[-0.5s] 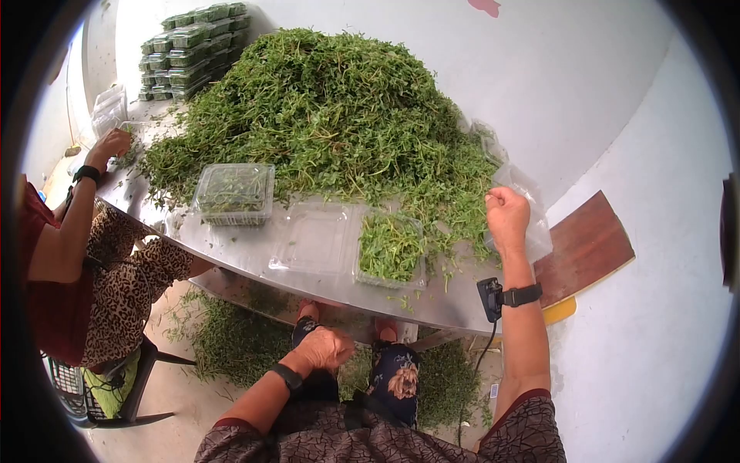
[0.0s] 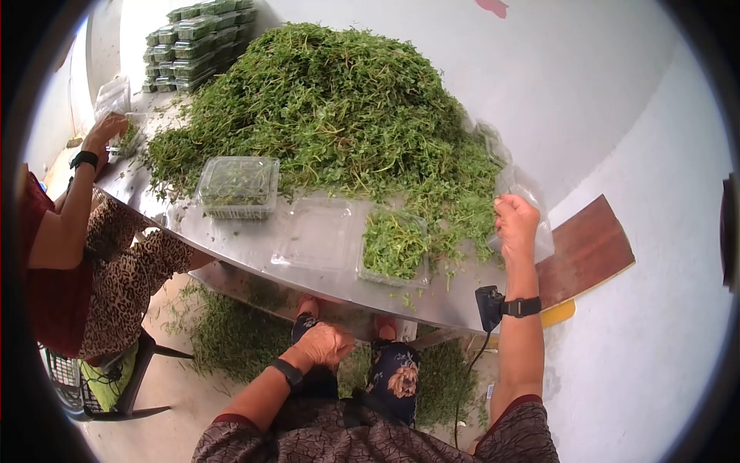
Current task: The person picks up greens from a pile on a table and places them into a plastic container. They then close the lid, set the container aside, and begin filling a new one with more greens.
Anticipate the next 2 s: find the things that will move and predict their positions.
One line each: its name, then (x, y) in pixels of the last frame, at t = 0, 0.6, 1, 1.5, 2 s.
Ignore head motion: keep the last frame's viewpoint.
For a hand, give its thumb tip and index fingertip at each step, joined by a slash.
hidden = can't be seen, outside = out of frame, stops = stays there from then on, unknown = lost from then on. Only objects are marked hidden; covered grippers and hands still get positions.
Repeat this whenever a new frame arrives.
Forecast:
small bunch of leafy greens: (489, 210) (410, 219) (396, 230) hidden hidden
right hand: (493, 199)/(491, 199) (427, 204)/(424, 204) (423, 230)/(419, 213) (383, 252)/(375, 236) (406, 259)/(397, 238)

